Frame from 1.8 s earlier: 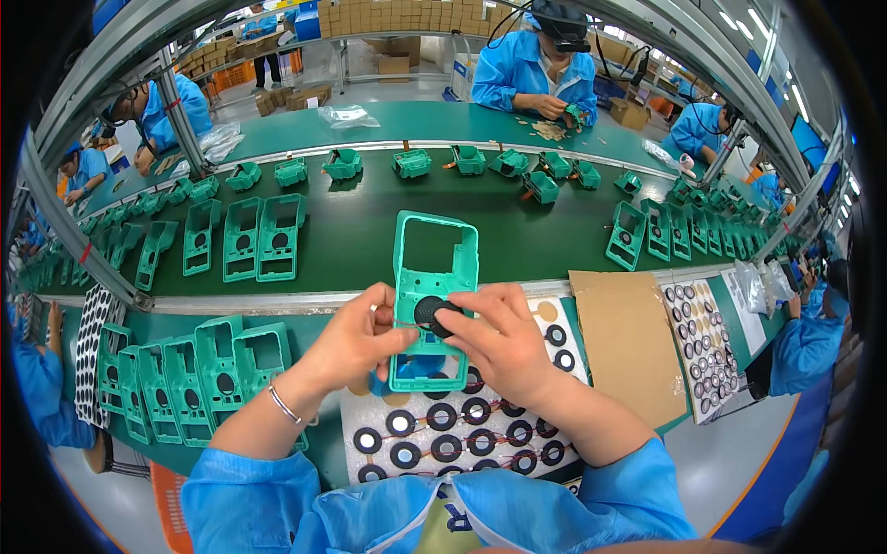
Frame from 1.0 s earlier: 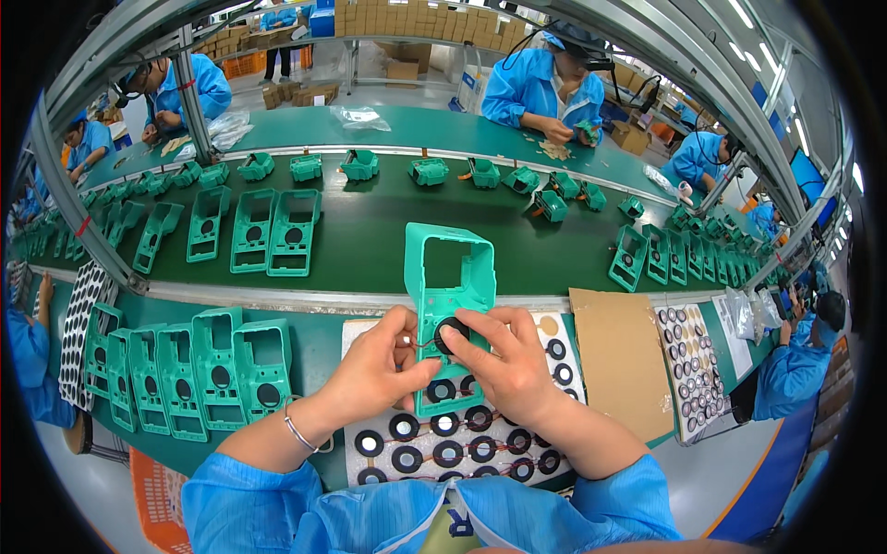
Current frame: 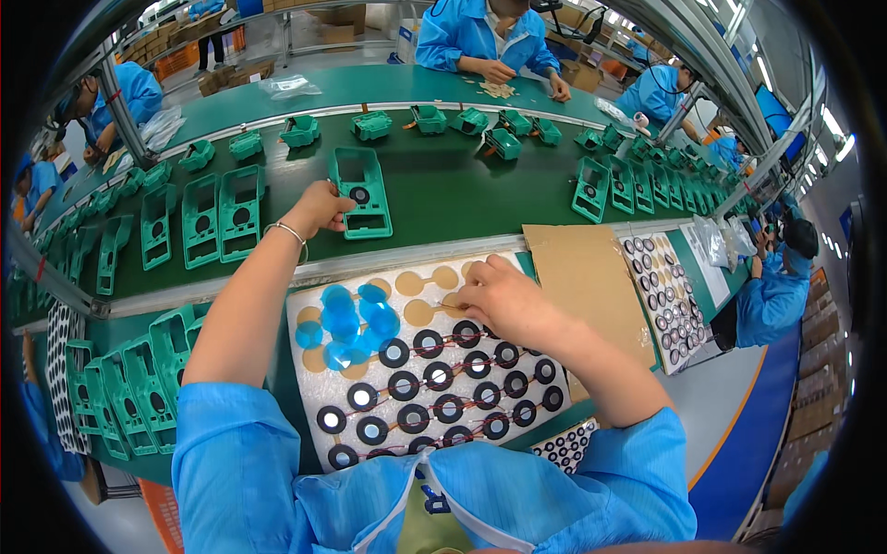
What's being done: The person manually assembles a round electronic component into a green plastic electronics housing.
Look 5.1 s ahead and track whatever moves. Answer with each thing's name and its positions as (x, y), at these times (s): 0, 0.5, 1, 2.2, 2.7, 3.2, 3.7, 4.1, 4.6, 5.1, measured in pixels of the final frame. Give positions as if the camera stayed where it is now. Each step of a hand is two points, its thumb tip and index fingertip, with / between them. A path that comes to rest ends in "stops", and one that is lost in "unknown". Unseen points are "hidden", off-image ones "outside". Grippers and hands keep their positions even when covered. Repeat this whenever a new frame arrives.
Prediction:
green plastic housing: (360, 193) (334, 194) stops
green plastic housing: (241, 213) (241, 213) (241, 213) (241, 213) (241, 213) (256, 205) (296, 193) (293, 284) (313, 295) (318, 286)
round black wired speaker: hidden (415, 305) (394, 312) (435, 255) (403, 278) (399, 277) (379, 225) (344, 279) (358, 297) (357, 292)
left hand: (356, 202)/(346, 200) (408, 308)/(421, 300) (379, 311)/(400, 298) (345, 320)/(343, 321) (240, 210)/(233, 213) (286, 204)/(254, 191) (293, 203)/(297, 208) (320, 289)/(326, 272) (338, 319)/(342, 290) (338, 317)/(337, 288)
right hand: (471, 311)/(468, 303) (420, 305)/(409, 280) (403, 334)/(390, 288) (441, 273)/(436, 233) (416, 295)/(402, 254) (409, 300)/(403, 257) (391, 246)/(385, 216) (390, 298)/(351, 278) (407, 320)/(364, 293) (406, 317)/(364, 292)

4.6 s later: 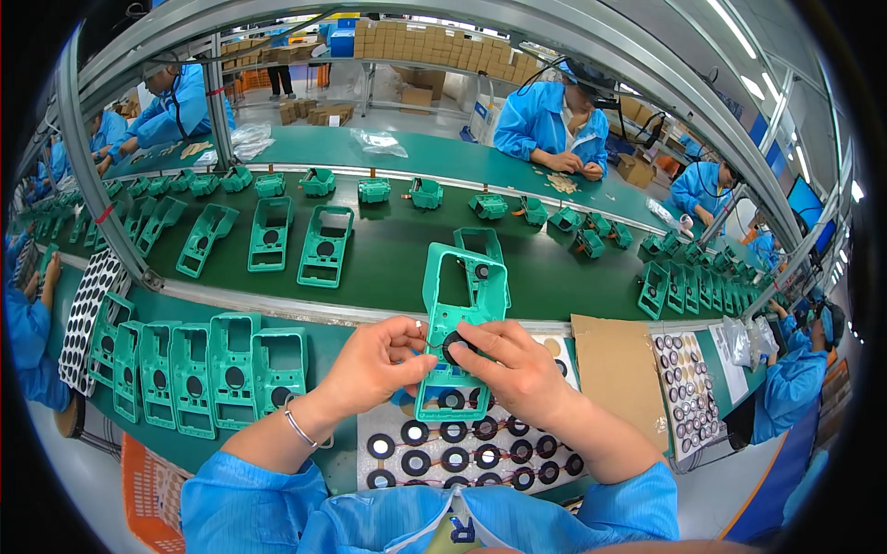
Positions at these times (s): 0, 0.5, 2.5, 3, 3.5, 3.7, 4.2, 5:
green plastic housing: (456, 332) (456, 328) (447, 261) stops
green plastic housing: (326, 245) (326, 245) (326, 245) (326, 245) (326, 245) (326, 245) (326, 245) (385, 248)
round black wired speaker: (456, 346) (456, 342) (452, 272) stops
round black wired speaker: hidden hidden (448, 399) (445, 382) (441, 387) (438, 391) (467, 358) (464, 317)
round blue backing film: hidden hidden hidden (444, 381) (434, 387) (430, 390) (397, 351) hidden
left hand: (434, 361)/(437, 339) (433, 359)/(433, 336) (430, 411)/(442, 392) (435, 372)/(445, 373) (423, 391)/(427, 384) (424, 385)/(425, 386) (391, 371)/(390, 371) (367, 262)/(364, 264)
right hand: (486, 373)/(462, 344) (485, 371)/(461, 343) (470, 397)/(470, 394) (446, 401)/(447, 356) (445, 407)/(437, 367) (443, 407)/(437, 368) (472, 370)/(463, 334) (460, 340)/(464, 305)

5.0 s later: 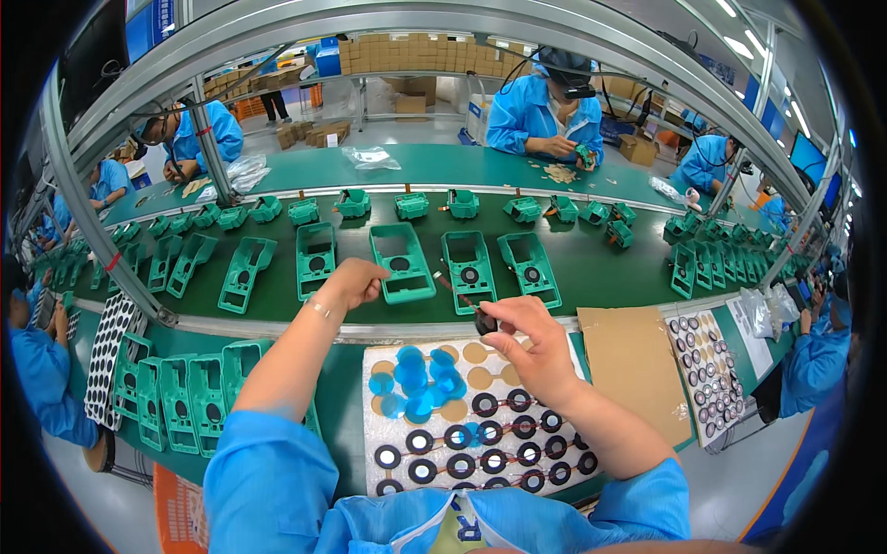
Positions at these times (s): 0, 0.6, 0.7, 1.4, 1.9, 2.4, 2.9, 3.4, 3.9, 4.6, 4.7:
green plastic housing: (402, 262) (442, 334) (442, 335) (440, 333) (418, 261) stops
round black wired speaker: (486, 321) (448, 347) (450, 347) (449, 352) (419, 263) (427, 270) stops
round black wired speaker: (484, 404) (484, 404) (484, 404) (484, 404) (484, 404) (484, 404) (454, 382) (449, 370) (450, 373) (450, 376) (477, 350)
round blue backing film: hidden hidden hidden hidden hidden hidden hidden (457, 365) (450, 369) (440, 374) (426, 365)
left hand: (386, 276)/(383, 279) (435, 376)/(430, 357) (437, 377)/(431, 357) (436, 385)/(429, 364) (410, 277)/(405, 270) (412, 284)/(404, 274) (464, 401)/(458, 373) (446, 355)/(459, 354) (435, 370)/(447, 365) (436, 372)/(439, 377) (428, 376)/(426, 379)
right hand: (485, 344)/(485, 310) (474, 370)/(452, 347) (475, 372)/(452, 349) (455, 348)/(455, 328) (479, 290)/(499, 277) (504, 403)/(502, 398) (482, 381)/(485, 388) (470, 379)/(453, 341) (458, 386)/(448, 350) (463, 392)/(452, 353) (488, 360)/(478, 329)

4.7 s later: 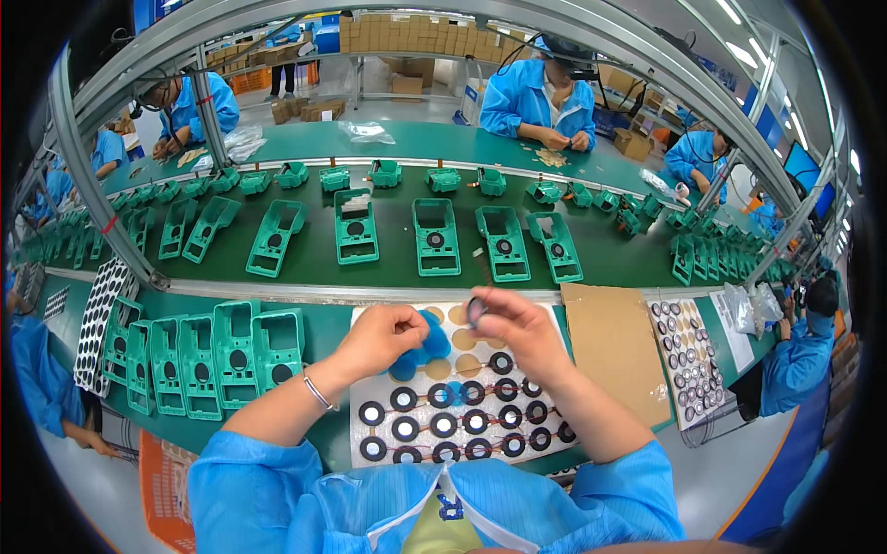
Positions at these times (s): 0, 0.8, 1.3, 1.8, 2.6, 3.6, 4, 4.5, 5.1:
green plastic housing: (356, 226) (356, 226) (393, 233) (402, 297) (386, 292) (365, 238) stops
round black wired speaker: (475, 312) (479, 298) (466, 279) (408, 310) (396, 307) (364, 242) stops
round black wired speaker: (500, 363) (500, 363) (500, 363) hidden hidden hidden (425, 364) (372, 341) (377, 344)
left hand: (428, 337)/(426, 341) (342, 228)/(330, 229) (379, 250)/(375, 252) (395, 334)/(390, 319) (386, 336)/(384, 315) (357, 247)/(348, 248) (387, 322)/(391, 306) (361, 340)/(368, 322) (356, 339)/(364, 341)
right hand: (485, 322)/(475, 294) (488, 306)/(476, 283) (468, 301)/(473, 275) (423, 331)/(409, 310) (424, 316)/(432, 280) (424, 373)/(425, 369) (443, 327)/(441, 330) (372, 367)/(357, 316) (390, 363)/(359, 324)

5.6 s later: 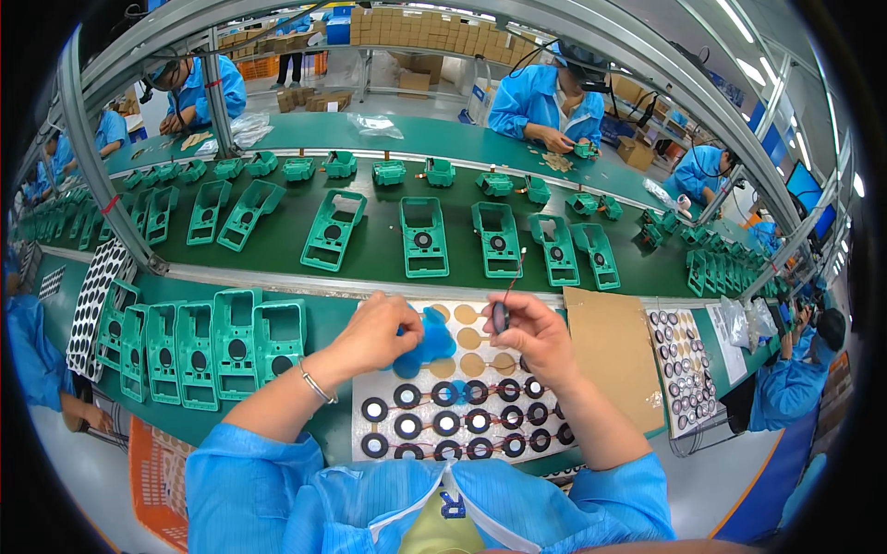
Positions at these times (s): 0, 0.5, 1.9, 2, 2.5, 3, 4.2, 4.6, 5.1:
green plastic housing: (333, 229) (333, 229) (399, 296) (395, 295) (394, 295) (340, 217) (260, 223) stops
round black wired speaker: (499, 319) (474, 328) (411, 310) (408, 309) (406, 316) (338, 218) hidden hidden hidden
round black wired speaker: hidden hidden hidden hidden hidden (491, 360) (397, 326) (394, 335) (385, 347)
left hand: (421, 342)/(419, 342) (368, 261)/(366, 262) (404, 339)/(404, 303) (402, 339)/(402, 302) (399, 341)/(396, 305) (336, 223)/(337, 218) (375, 330)/(388, 319) (372, 337)/(378, 335) (370, 342)/(374, 345)
right hand: (497, 338)/(492, 297) (485, 339)/(464, 316) (427, 335)/(405, 313) (424, 334)/(401, 309) (403, 317)/(403, 298) (480, 322)/(479, 315) (390, 350)/(389, 309) (394, 359)/(383, 319) (387, 371)/(383, 332)

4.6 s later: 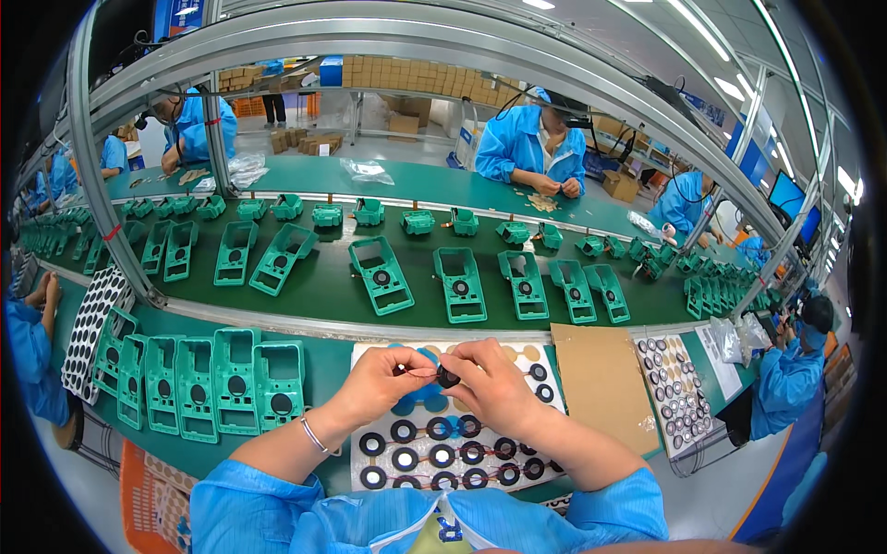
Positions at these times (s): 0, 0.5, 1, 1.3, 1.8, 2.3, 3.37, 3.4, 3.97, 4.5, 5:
green plastic housing: (283, 258) (283, 258) (283, 258) (289, 256) (294, 262) (390, 329) (362, 298) (355, 289) (351, 276) (342, 273) (342, 273)
round black wired speaker: (448, 374) (441, 385) (465, 359) (464, 358) (447, 338) (392, 341) (361, 307) (354, 295) (349, 279) (341, 277) (341, 277)
round black wired speaker: hidden hidden hidden hidden hidden hidden hidden hidden hidden (421, 382) (396, 368)
round blue backing film: hidden (429, 385) (395, 369) hidden hidden hidden hidden hidden hidden hidden hidden
left hand: (430, 377)/(435, 375) (428, 382)/(431, 384) (389, 362)/(386, 363) (290, 247)/(282, 237) (296, 268)/(287, 272) (395, 364)/(399, 326) (366, 307)/(367, 296) (359, 295)/(359, 286) (343, 281)/(326, 270) (405, 386)/(419, 384) (381, 376)/(392, 363)
right hand: (450, 395)/(444, 360) (445, 406)/(441, 372) (468, 378)/(459, 343) (470, 374)/(459, 342) (447, 356)/(445, 324) (411, 361)/(397, 343) (471, 342)/(468, 321) (479, 342)/(476, 324) (508, 387)/(502, 381) (435, 372)/(434, 364) (399, 391)/(395, 353)

